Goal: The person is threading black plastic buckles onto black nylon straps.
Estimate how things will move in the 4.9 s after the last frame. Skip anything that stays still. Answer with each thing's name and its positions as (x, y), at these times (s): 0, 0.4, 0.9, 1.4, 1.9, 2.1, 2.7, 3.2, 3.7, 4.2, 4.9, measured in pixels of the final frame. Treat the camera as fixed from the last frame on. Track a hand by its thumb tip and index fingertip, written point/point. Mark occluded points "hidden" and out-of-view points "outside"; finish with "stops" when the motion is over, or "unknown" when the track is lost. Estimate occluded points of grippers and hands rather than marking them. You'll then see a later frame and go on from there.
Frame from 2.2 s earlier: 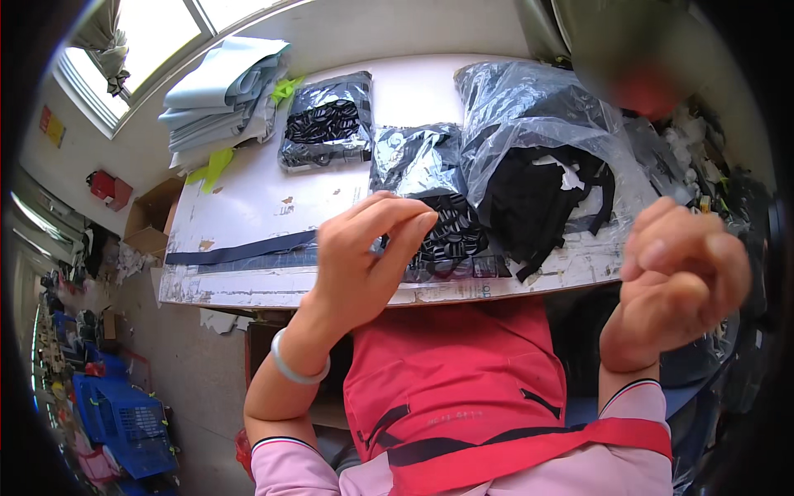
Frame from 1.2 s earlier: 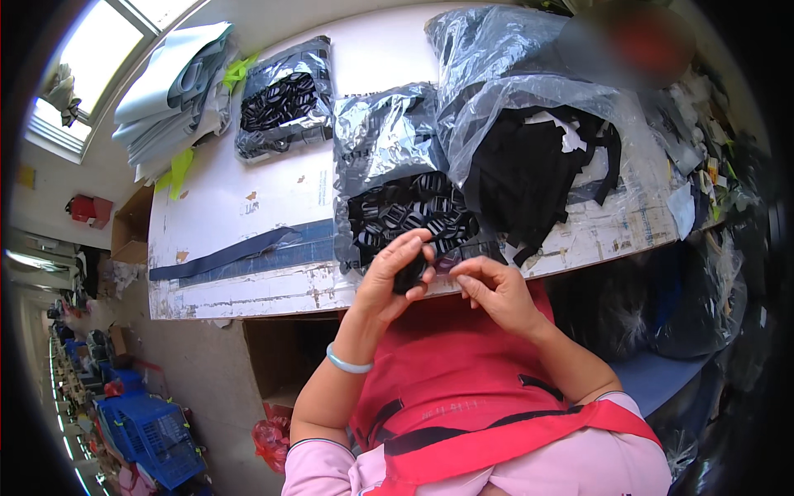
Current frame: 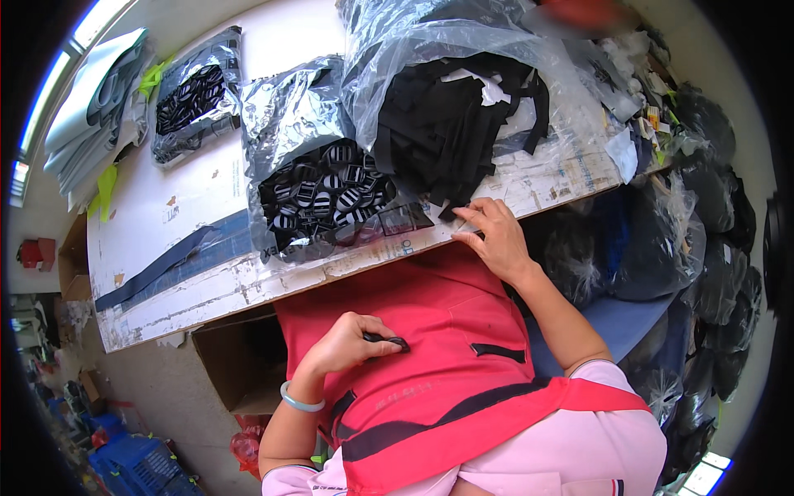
black plastic buckle: (396, 342) (398, 313) (392, 298) (384, 294) (382, 290) (375, 286) (377, 292) (386, 321) (398, 343) (401, 349) (406, 354)
black nylon strap: (452, 211) (456, 238) (432, 327) (418, 316) (390, 300) (389, 297) (389, 309) (388, 329) (387, 316) (388, 323) (392, 332)
left hand: (397, 345)/(399, 341) (403, 321)/(404, 323) (394, 312)/(393, 303) (389, 310)/(388, 298) (373, 294)/(382, 293) (370, 293)/(375, 288) (374, 306)/(372, 293) (379, 326)/(380, 315) (387, 349)/(390, 340) (390, 355)/(393, 347) (393, 359)/(398, 351)
right hand: (460, 238)/(459, 218) (457, 246)/(460, 236) (405, 300)/(408, 304) (394, 288)/(389, 284) (393, 302)/(391, 297) (397, 293)/(398, 291) (389, 303)/(395, 300) (395, 310)/(394, 318) (394, 300)/(393, 302) (393, 293)/(393, 295) (391, 317)/(395, 308)

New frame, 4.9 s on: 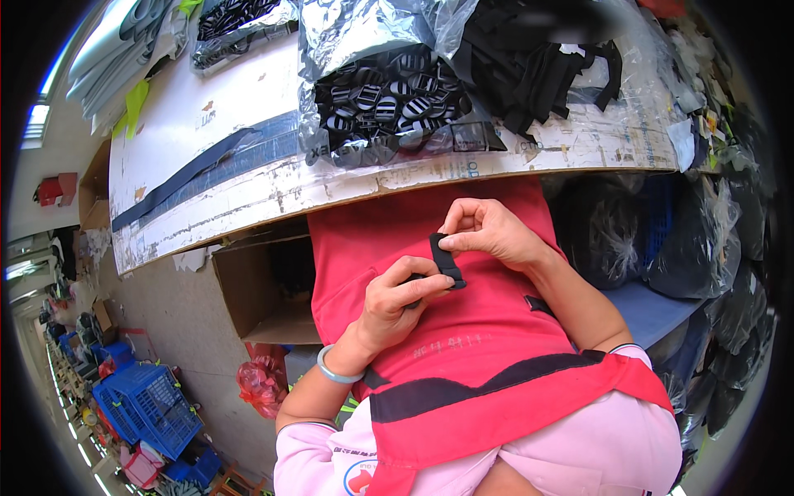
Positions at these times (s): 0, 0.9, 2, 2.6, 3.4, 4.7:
black plastic buckle: (457, 285) (391, 278) hidden hidden hidden hidden
black nylon strap: (444, 258) (392, 279) hidden hidden hidden hidden
black plastic buckle: hidden hidden (426, 228) (434, 215) (431, 212) (447, 266)
black nylon strap: hidden hidden (522, 117) (480, 255) (444, 224) (438, 236)
left hand: (439, 290)/(449, 281) (415, 282)/(413, 241) (420, 231)/(424, 241) (431, 229)/(428, 218) (421, 212)/(431, 217) (433, 272)/(440, 261)
right hand: (444, 242)/(449, 233) (391, 275)/(385, 267) (522, 132)/(518, 115) (451, 214)/(450, 223) (454, 224)/(452, 216) (445, 214)/(447, 213)

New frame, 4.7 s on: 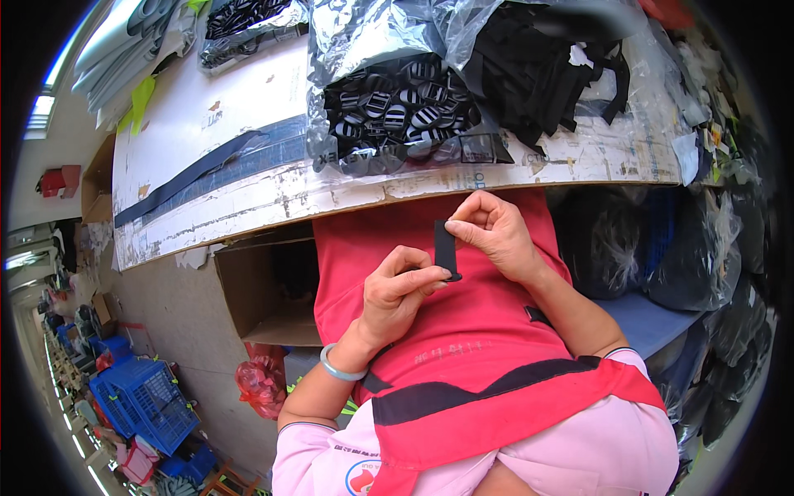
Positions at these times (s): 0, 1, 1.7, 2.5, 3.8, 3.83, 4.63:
black plastic buckle: hidden (410, 256) (411, 239) (418, 230) (416, 222) (417, 222) (434, 264)
black nylon strap: hidden (449, 254) (445, 269) (452, 260) (430, 242) (431, 243) (429, 251)
left hand: (437, 283)/(445, 273) (425, 266)/(403, 205) (403, 242)/(416, 248) (417, 248)/(417, 235) (410, 228)/(414, 217) (409, 229)/(412, 218) (424, 268)/(431, 261)
right hand: (452, 227)/(453, 225) (428, 239)/(425, 227) (432, 243)/(429, 252) (433, 226)/(430, 235) (439, 235)/(440, 236) (437, 236)/(440, 240) (437, 236)/(437, 233)

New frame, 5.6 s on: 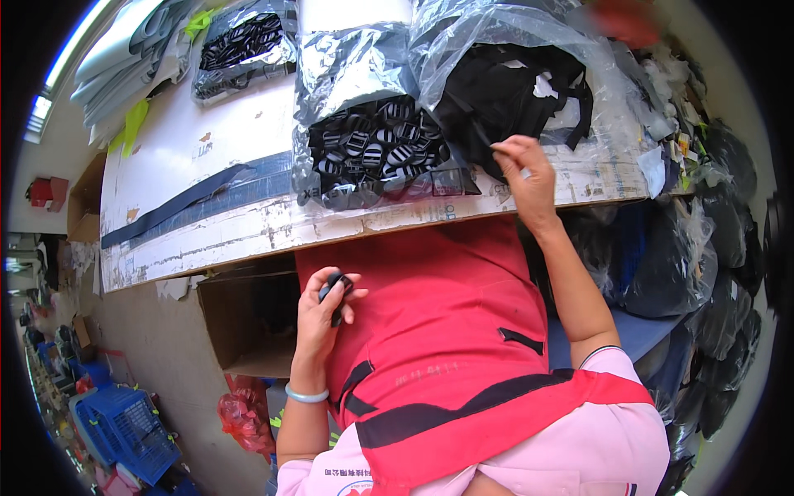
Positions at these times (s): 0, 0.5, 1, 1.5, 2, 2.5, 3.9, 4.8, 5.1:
black plastic buckle: (339, 285) (372, 278) (387, 269) (399, 269) (431, 256) hidden hidden (454, 258) (420, 287)
black nylon strap: hidden hidden hidden (483, 165) (530, 156) (590, 196) (521, 217) (479, 248) (452, 230)
left hand: (338, 283)/(340, 272) (364, 270)/(373, 260) (383, 277)/(388, 256) (395, 272)/(401, 268) (426, 262)/(429, 253) (473, 171)/(473, 162) (467, 244)/(466, 237) (454, 258)/(453, 257) (421, 287)/(419, 290)
right hand: (499, 158)/(497, 150) (516, 154)/(497, 123) (497, 136)/(477, 123) (478, 171)/(468, 164) (545, 154)/(527, 140) (638, 183)/(632, 177) (499, 245)/(510, 239) (476, 261)/(474, 235) (446, 240)/(449, 218)

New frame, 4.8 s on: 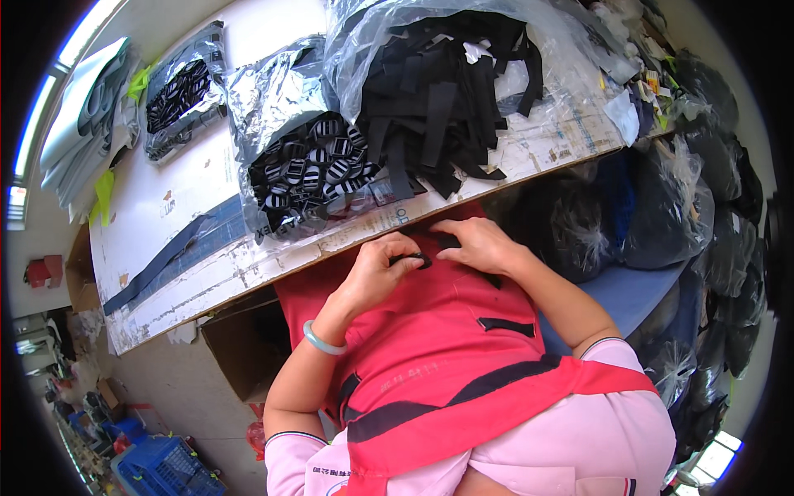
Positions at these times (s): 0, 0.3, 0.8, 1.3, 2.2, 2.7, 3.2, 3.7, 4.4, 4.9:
black plastic buckle: (418, 260) (395, 293) (378, 284) (388, 267) (375, 266) (369, 264) (369, 260) (370, 253) (377, 255) (379, 293)
black nylon strap: (447, 242) (419, 228) (425, 253) (407, 291) (390, 298) (389, 294) (390, 295) (385, 264) (384, 267) (380, 300)
black nylon strap: hidden hidden hidden (413, 257) (399, 316) (403, 315) (446, 290) (427, 293) (418, 295) (401, 270)
left hand: (418, 261)/(417, 259) (395, 293)/(394, 296) (373, 283)/(377, 281) (402, 289)/(402, 285) (369, 279)/(366, 263) (354, 269)/(370, 269) (362, 263)/(373, 258) (364, 262)/(371, 255) (371, 269)/(371, 257) (373, 296)/(374, 287)
right hand: (446, 256)/(440, 229) (415, 240)/(414, 216) (407, 263)/(405, 257) (394, 266)/(393, 264) (379, 259)/(383, 248) (381, 264)/(374, 266) (391, 261)/(383, 252) (390, 253)/(384, 250) (382, 259)/(388, 263) (386, 285)/(392, 287)

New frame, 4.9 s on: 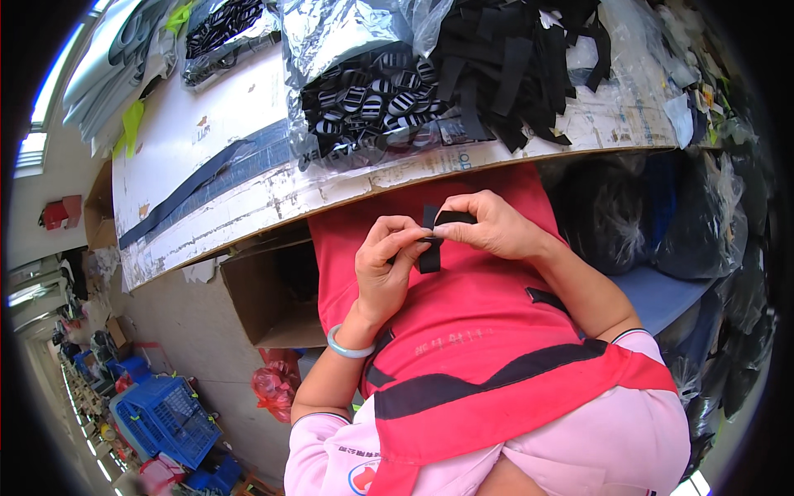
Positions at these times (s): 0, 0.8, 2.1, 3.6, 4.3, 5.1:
black plastic buckle: (429, 239) (440, 261) hidden hidden hidden hidden
black plastic buckle: hidden hidden (268, 330) (396, 227) (400, 219) (401, 218)
black nylon strap: (457, 218) (460, 207) (420, 244) (438, 239) (441, 240) (443, 245)
left hand: (421, 243)/(425, 232) (419, 263)/(433, 255) (274, 317)/(263, 298) (394, 233)/(396, 228) (399, 230)/(396, 218) (403, 231)/(371, 194)
right hand: (439, 232)/(443, 236) (438, 219)/(436, 221) (414, 255)/(394, 252) (433, 222)/(427, 221) (424, 217)/(421, 211) (412, 212)/(408, 200)

